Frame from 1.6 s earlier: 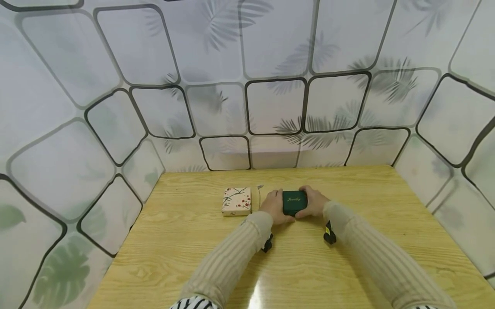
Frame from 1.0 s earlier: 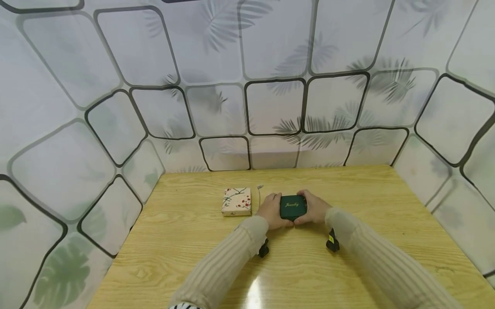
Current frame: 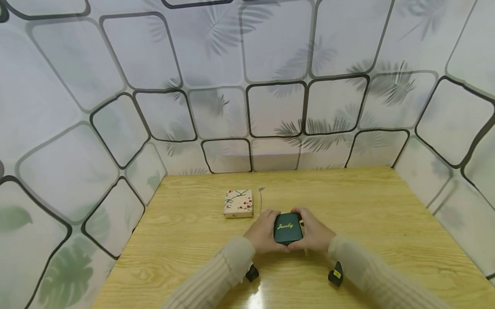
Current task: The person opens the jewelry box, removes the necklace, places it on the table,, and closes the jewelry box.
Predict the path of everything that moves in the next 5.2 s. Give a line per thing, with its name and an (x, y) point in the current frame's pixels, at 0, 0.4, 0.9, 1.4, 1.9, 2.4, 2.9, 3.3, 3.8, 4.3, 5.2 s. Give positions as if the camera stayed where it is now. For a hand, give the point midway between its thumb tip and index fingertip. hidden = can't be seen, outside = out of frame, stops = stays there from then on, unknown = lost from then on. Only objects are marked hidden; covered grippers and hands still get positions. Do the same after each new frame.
green jewelry box lid with gold lettering: (287, 227) (283, 232) (281, 231) (282, 230) (282, 230) (282, 230) (282, 229) (281, 228) (278, 225) (271, 224) (240, 226)
green jewelry box base: (287, 242) (284, 249) (284, 248) (286, 249) (286, 249) (286, 248) (286, 248) (287, 246) (287, 244) (290, 236) (291, 230)
left hand: (285, 230) (282, 235) (280, 234) (281, 234) (281, 234) (281, 233) (281, 232) (281, 231) (279, 229) (271, 228) (241, 228)
right hand: (289, 226) (286, 230) (291, 229) (290, 234) (289, 236) (290, 234) (290, 232) (290, 231) (293, 230) (297, 228) (301, 225)

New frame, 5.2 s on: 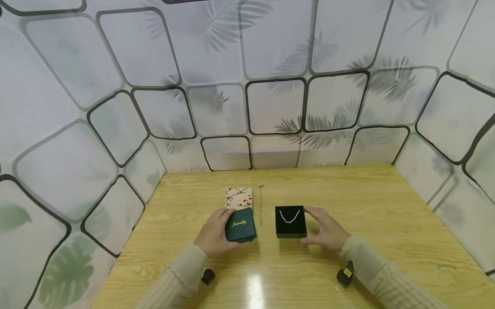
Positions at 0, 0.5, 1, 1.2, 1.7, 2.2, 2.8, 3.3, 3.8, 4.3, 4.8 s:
green jewelry box lid with gold lettering: (240, 224) (233, 229) (232, 235) (231, 236) (230, 237) (233, 235) (225, 234) stops
left hand: (240, 226) (234, 230) (232, 236) (230, 237) (230, 237) (242, 228) (264, 223) (274, 223) stops

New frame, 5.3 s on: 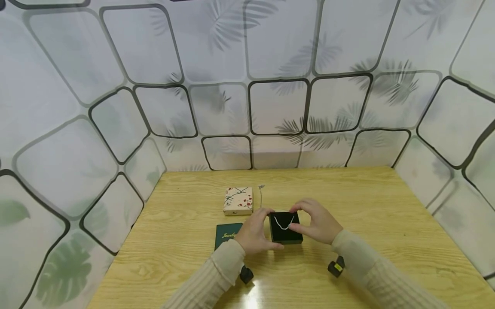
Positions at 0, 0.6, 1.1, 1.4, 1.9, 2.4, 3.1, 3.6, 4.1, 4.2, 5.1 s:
right hand: (289, 219) (280, 220) (279, 221) (278, 222) (277, 224) (278, 226) (278, 222) (283, 215) stops

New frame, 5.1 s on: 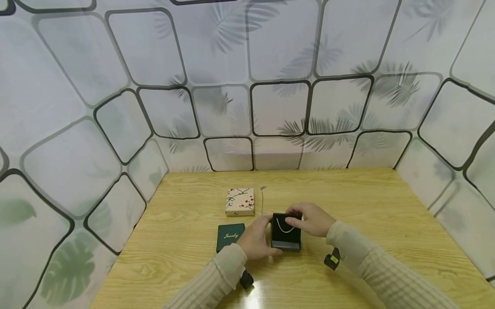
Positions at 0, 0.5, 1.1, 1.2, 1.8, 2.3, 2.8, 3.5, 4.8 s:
left hand: (280, 233) (283, 240) (282, 238) (281, 232) (279, 223) (277, 224) stops
right hand: (284, 219) (286, 216) (286, 217) (286, 218) (285, 217) (285, 217) (293, 215) (299, 213) (298, 213)

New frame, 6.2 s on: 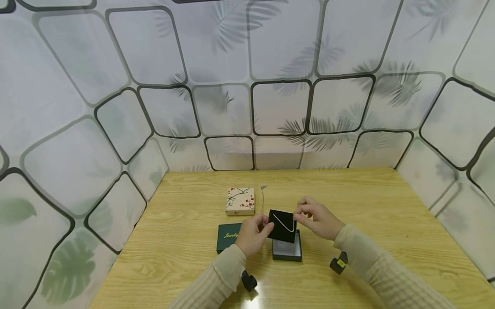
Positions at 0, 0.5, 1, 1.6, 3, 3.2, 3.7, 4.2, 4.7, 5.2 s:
black foam insert: (282, 226) (281, 225) (281, 225) (282, 226) (283, 230) (284, 232) stops
silver chain necklace: (288, 228) (287, 228) (286, 229) (283, 226) (288, 229) (289, 230) (289, 227) (290, 222) (292, 212) (300, 202)
right hand: (295, 218) (289, 224) (285, 223) (276, 221) (276, 213) (275, 212) (276, 206) (281, 199) (288, 188) (303, 175)

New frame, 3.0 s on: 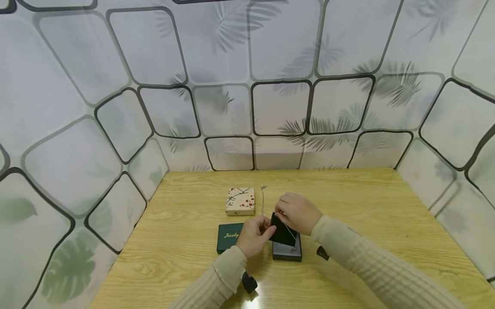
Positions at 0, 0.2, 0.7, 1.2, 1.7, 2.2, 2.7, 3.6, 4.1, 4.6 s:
black foam insert: (283, 230) (284, 232) (287, 232) (288, 234) (287, 234) (285, 235) (286, 239) stops
silver chain necklace: (288, 229) (289, 230) (289, 227) (290, 222) (292, 212) (300, 202) (308, 196) (316, 190) (319, 195) (324, 206)
left hand: (275, 228) (275, 229) (277, 230) (279, 230) (278, 232) (277, 227) (279, 227) (286, 239) stops
right hand: (276, 213) (275, 212) (276, 206) (281, 199) (288, 188) (303, 175) (316, 166) (325, 159) (327, 167) (330, 181)

